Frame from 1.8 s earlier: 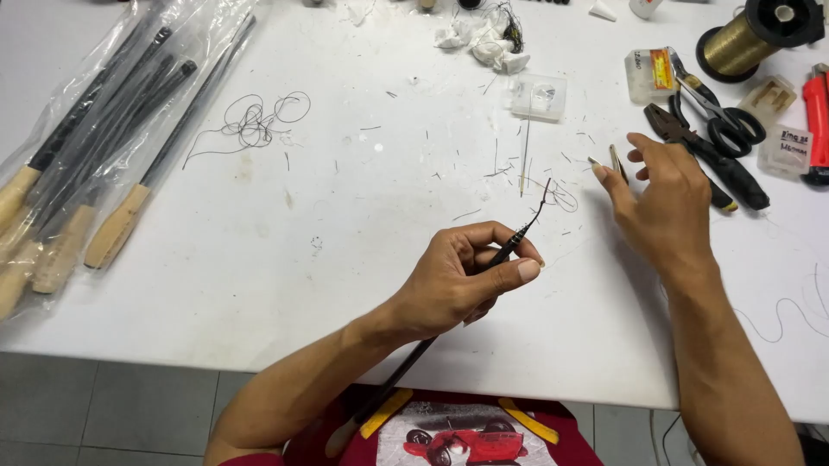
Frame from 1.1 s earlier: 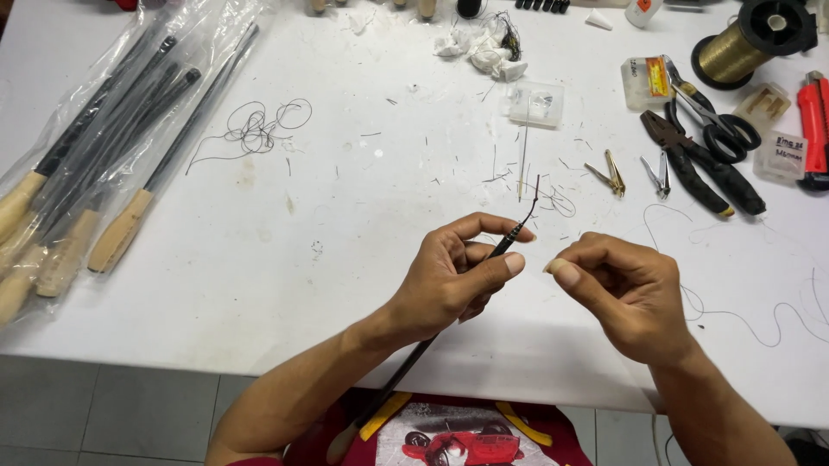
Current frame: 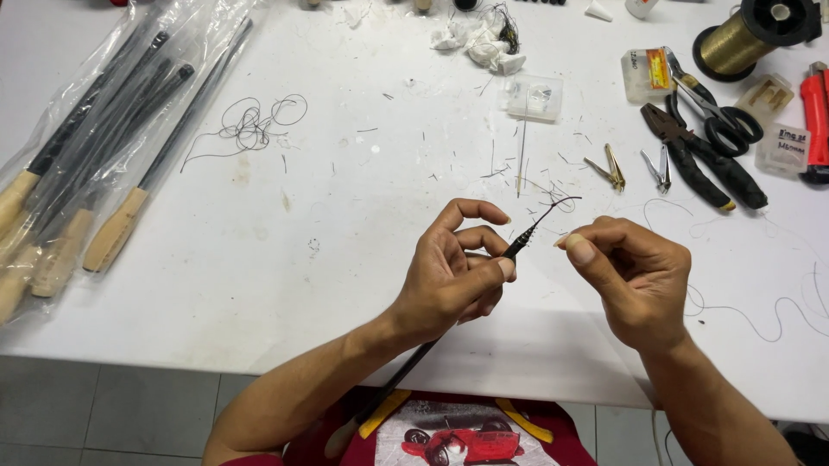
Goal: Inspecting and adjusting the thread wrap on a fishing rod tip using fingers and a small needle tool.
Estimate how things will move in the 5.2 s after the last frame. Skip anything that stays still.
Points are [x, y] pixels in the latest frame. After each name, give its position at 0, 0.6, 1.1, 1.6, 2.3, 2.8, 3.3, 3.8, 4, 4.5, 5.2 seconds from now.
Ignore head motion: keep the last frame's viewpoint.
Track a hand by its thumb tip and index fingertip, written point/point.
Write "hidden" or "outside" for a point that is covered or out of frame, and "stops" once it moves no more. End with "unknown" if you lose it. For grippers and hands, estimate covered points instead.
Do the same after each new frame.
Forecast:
black fishing rod with wooden handle: [433, 340] [443, 344] [434, 346] [434, 345] [446, 329] stops
left hand: [512, 266]/[504, 224] [503, 245]/[514, 226] [471, 226]/[499, 217] [468, 224]/[498, 217] [525, 259]/[522, 238] [518, 251]/[515, 235] [527, 263]/[525, 242] [524, 264]/[513, 231] [523, 263]/[515, 234] [522, 262]/[524, 234] [521, 264]/[524, 238]
right hand: [575, 244]/[567, 251] [536, 259]/[530, 256] [506, 278]/[499, 277] [487, 295]/[484, 285] [599, 250]/[588, 218] [564, 295]/[542, 271] [594, 278]/[613, 266] [580, 272]/[599, 267] [579, 273]/[598, 269] [570, 272]/[588, 265] [565, 261]/[569, 263]

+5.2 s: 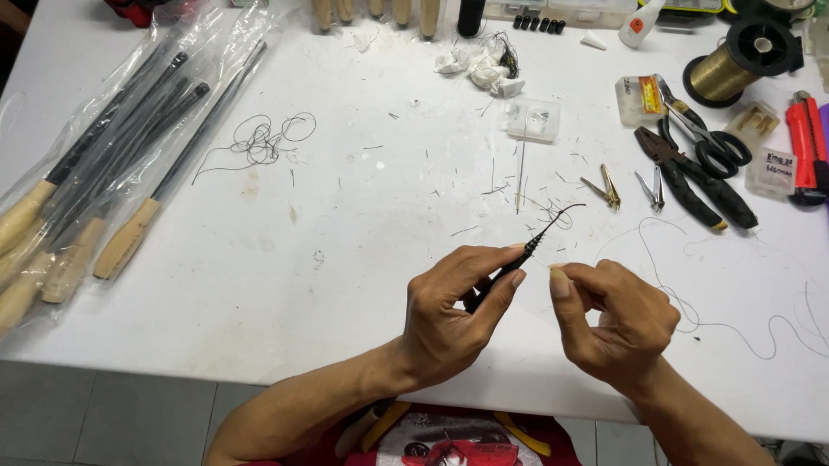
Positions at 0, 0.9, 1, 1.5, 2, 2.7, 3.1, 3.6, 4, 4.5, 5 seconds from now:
black fishing rod with wooden handle: [444, 339] [450, 341] [452, 341] [447, 337] [441, 334] [439, 331] [444, 328] [445, 330] [448, 331] [445, 343] [438, 355]
black-handled pliers: [689, 173] [689, 173] [689, 173] [689, 173] [689, 173] [689, 173] [689, 173] [691, 168] [702, 161] [702, 158] [681, 151]
black-handled scissors: [709, 138] [709, 138] [709, 138] [709, 138] [709, 138] [709, 138] [709, 138] [713, 160] [705, 151] [713, 146] [710, 122]
left hand: [517, 275]/[520, 250] [519, 282]/[523, 258] [519, 286]/[525, 259] [515, 277]/[520, 246] [528, 288]/[513, 240] [505, 269]/[509, 237] [506, 274]/[508, 240] [505, 273]/[511, 240] [506, 278]/[511, 245] [503, 293]/[509, 260] [492, 307]/[498, 273]
right hand: [559, 273]/[563, 275] [580, 276]/[581, 283] [577, 276]/[581, 283] [550, 275]/[542, 278] [515, 304]/[523, 317] [570, 275]/[568, 247] [690, 190]/[715, 177] [695, 195]/[721, 172] [712, 165]/[732, 163] [738, 145]/[720, 174] [686, 182]/[713, 170]

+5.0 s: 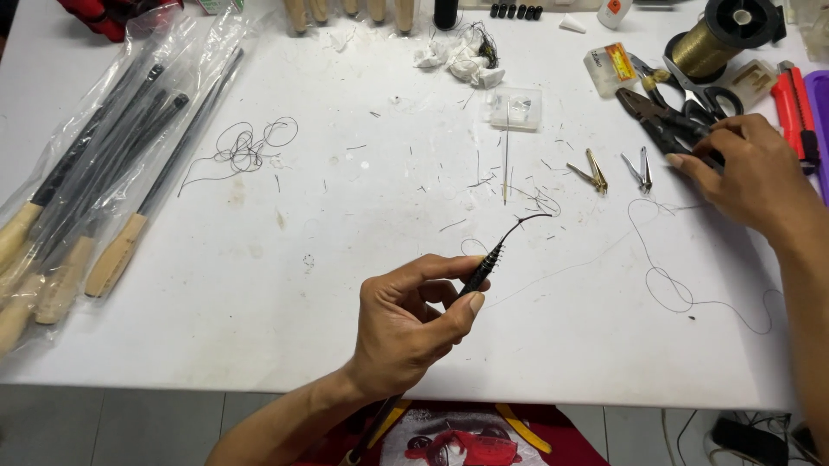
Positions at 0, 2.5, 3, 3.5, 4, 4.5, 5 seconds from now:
black fishing rod with wooden handle: [427, 352] hidden [172, 328] [371, 343] [385, 347] [379, 337] [387, 340]
long metal needle: [505, 164] [505, 164] [505, 164] [505, 164] [505, 164] [500, 142] [566, 120]

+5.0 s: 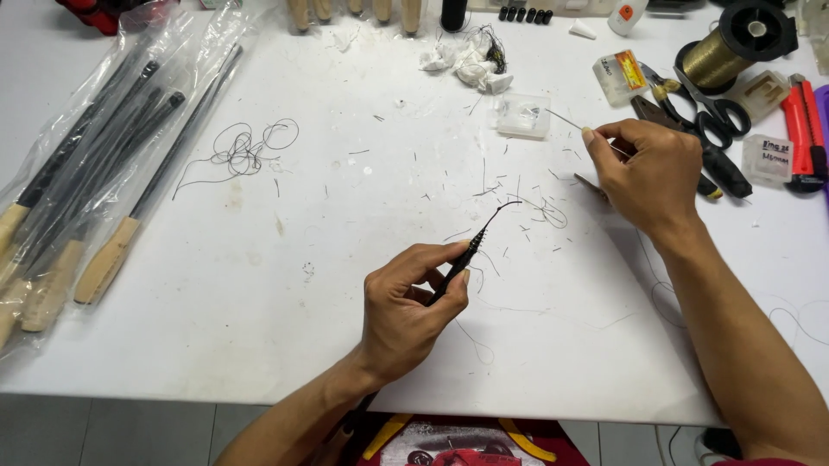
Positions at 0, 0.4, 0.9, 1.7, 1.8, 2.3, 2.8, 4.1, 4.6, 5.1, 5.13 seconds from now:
black fishing rod with wooden handle: [396, 357] [394, 358] [391, 362] [406, 372] [406, 372] [405, 371] [386, 369] [341, 333] [340, 328] [347, 321] [349, 322]
long metal needle: [584, 129] [573, 132] [590, 157] [547, 300] [547, 300] [551, 303] [584, 273] [510, 177] stops
left hand: [466, 276]/[466, 245] [464, 274]/[466, 245] [463, 277]/[465, 248] [476, 294]/[479, 268] [476, 294]/[479, 268] [477, 294]/[478, 266] [464, 292]/[466, 262] [468, 303]/[499, 280] [469, 297]/[496, 262] [470, 289]/[491, 238] [473, 285]/[492, 235]
right hand: [589, 132]/[595, 135] [578, 130]/[585, 137] [605, 162]/[612, 162] [583, 311]/[598, 308] [584, 310]/[599, 307] [587, 312]/[605, 309] [614, 281]/[636, 279] [571, 158]/[595, 176] [592, 178]/[603, 166] [576, 190]/[585, 186] [569, 203]/[573, 192]

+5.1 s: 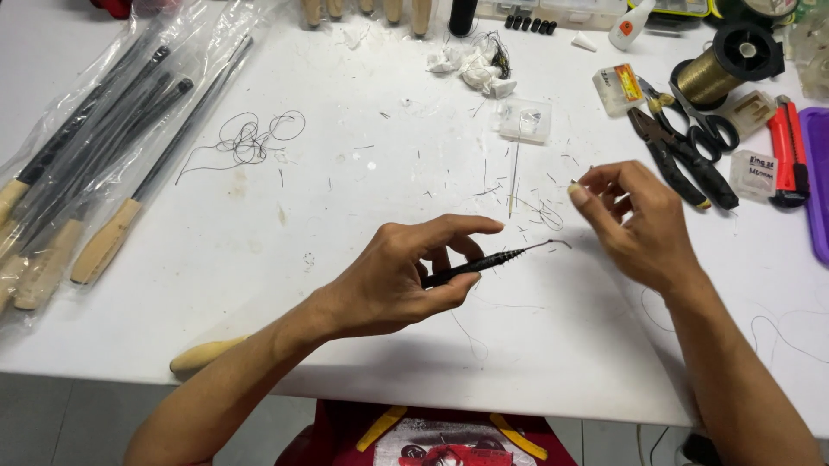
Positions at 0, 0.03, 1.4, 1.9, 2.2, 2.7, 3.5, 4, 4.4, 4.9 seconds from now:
black fishing rod with wooden handle: [352, 306] [354, 306] [433, 340] [437, 342] [437, 342] [437, 341] stops
left hand: [473, 279]/[495, 230] [476, 275]/[497, 227] [510, 274]/[502, 233] [512, 281]/[490, 234] [511, 281]/[490, 245] [512, 278]/[507, 246] [508, 277]/[507, 244] [510, 284]/[513, 250] stops
right hand: [575, 192]/[584, 189] [568, 204]/[573, 194] [583, 279]/[581, 277] [549, 278]/[554, 285] [549, 278]/[553, 285] [548, 276]/[553, 285] [552, 276]/[553, 283] [555, 272]/[557, 277] [526, 281]/[528, 283] [508, 297]/[510, 302]

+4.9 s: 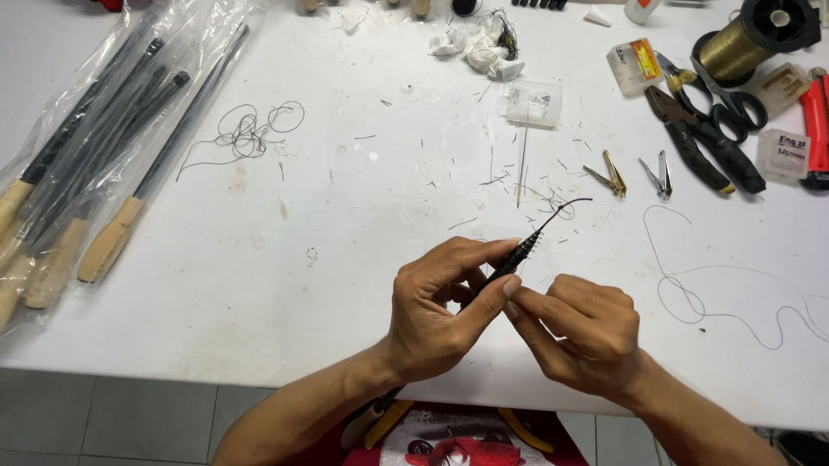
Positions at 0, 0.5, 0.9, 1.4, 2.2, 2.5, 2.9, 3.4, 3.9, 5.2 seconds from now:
black fishing rod with wooden handle: [440, 337] [439, 336] [439, 337] [440, 335] [438, 333] [440, 336] [398, 350] [326, 281] [335, 258] [348, 267]
gold nail clipper: [609, 177] [609, 177] [609, 177] [609, 177] [609, 177] [609, 177] [609, 177] [618, 166] [608, 235] [525, 245]
left hand: [513, 280]/[514, 245] [510, 278]/[513, 242] [510, 277]/[515, 241] [512, 275]/[516, 240] [511, 277]/[496, 225] [514, 272]/[508, 264] [514, 285]/[509, 291] [480, 274]/[476, 261] [486, 259]/[479, 257] [481, 259]/[488, 247]
right hand: [512, 294]/[514, 299] [507, 297]/[509, 299] [503, 300]/[505, 300] [500, 299]/[504, 302] [500, 299]/[507, 287] [537, 280]/[531, 249] [610, 176]/[618, 159] [613, 167]/[632, 192] [608, 252]/[653, 173] [536, 259]/[548, 219]

